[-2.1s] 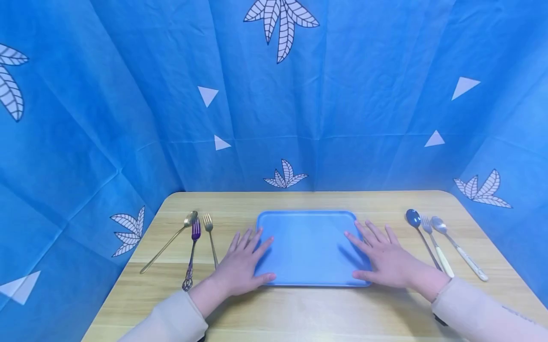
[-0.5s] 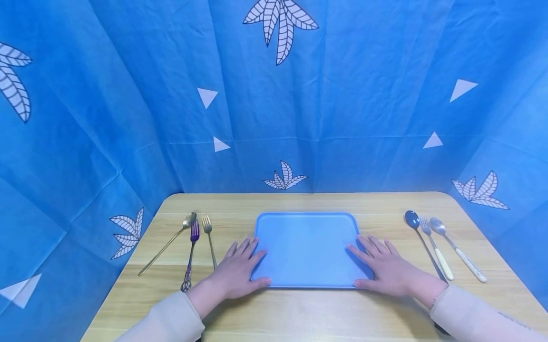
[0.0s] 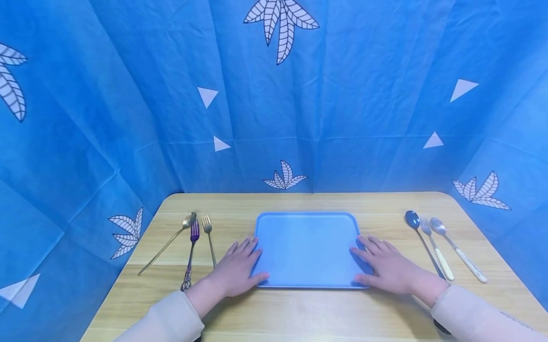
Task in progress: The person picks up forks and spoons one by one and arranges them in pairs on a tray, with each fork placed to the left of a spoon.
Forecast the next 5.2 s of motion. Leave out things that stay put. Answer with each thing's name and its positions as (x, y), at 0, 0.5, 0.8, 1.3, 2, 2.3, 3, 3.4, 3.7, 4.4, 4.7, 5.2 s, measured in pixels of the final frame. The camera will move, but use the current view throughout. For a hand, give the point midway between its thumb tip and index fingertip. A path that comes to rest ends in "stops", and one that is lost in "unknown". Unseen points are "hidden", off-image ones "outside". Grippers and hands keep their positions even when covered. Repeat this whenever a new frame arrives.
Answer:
left hand: (261, 263) (257, 260) (254, 257) (253, 254) (251, 251) (251, 252) (250, 252) (250, 250) (246, 248) (225, 240) (215, 239) (208, 240)
right hand: (351, 263) (357, 258) (361, 257) (360, 255) (361, 250) stops

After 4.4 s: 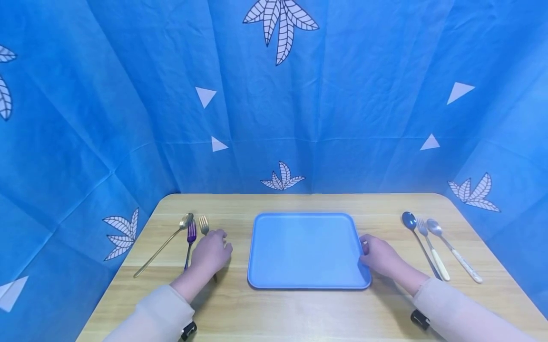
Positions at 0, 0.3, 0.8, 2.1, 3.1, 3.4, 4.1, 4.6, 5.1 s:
gold fork: (209, 249) (209, 249) (208, 249) (212, 248) (221, 252) (224, 254) (232, 254) (236, 253) (241, 252)
left hand: (222, 241) (213, 240) (205, 241) (207, 247) (217, 250) (220, 251) (228, 252) (233, 250) (238, 249)

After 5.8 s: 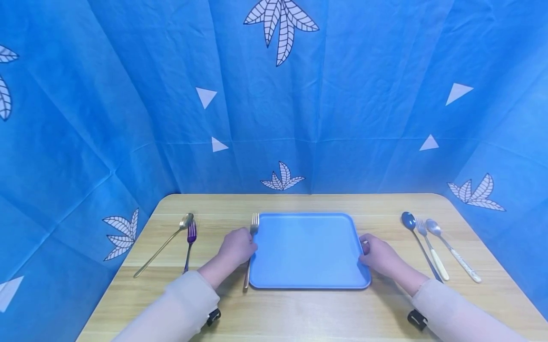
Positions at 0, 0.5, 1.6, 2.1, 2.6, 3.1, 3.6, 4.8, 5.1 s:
gold fork: (251, 252) (255, 250) (262, 249) stops
left hand: (247, 248) (251, 248) (260, 244) stops

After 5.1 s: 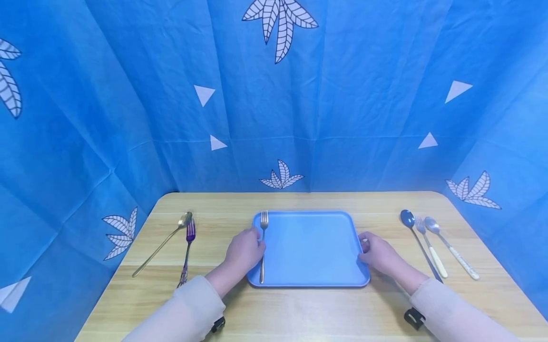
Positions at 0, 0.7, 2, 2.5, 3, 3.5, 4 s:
left hand: (257, 243) (240, 237) (191, 221) (182, 222) (174, 223) (170, 230) (166, 234)

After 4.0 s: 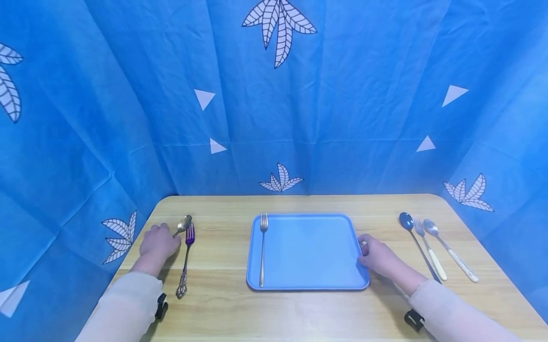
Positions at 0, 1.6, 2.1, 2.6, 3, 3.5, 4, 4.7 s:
long gold spoon: (163, 247) hidden hidden (166, 250) (170, 249) (180, 249) (195, 250) (218, 252)

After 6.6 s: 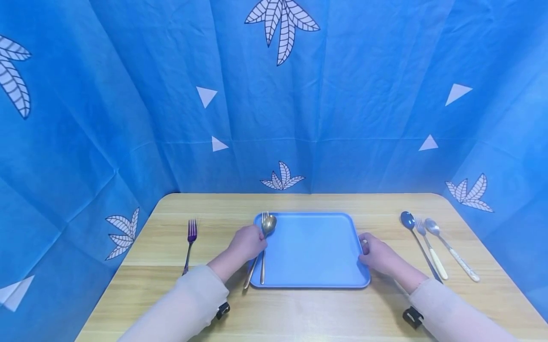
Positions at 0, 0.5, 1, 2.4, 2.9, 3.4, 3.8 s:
long gold spoon: (258, 253) (261, 252) (265, 250) (273, 249) stops
left hand: (257, 245) (260, 245) (265, 242) (272, 243) stops

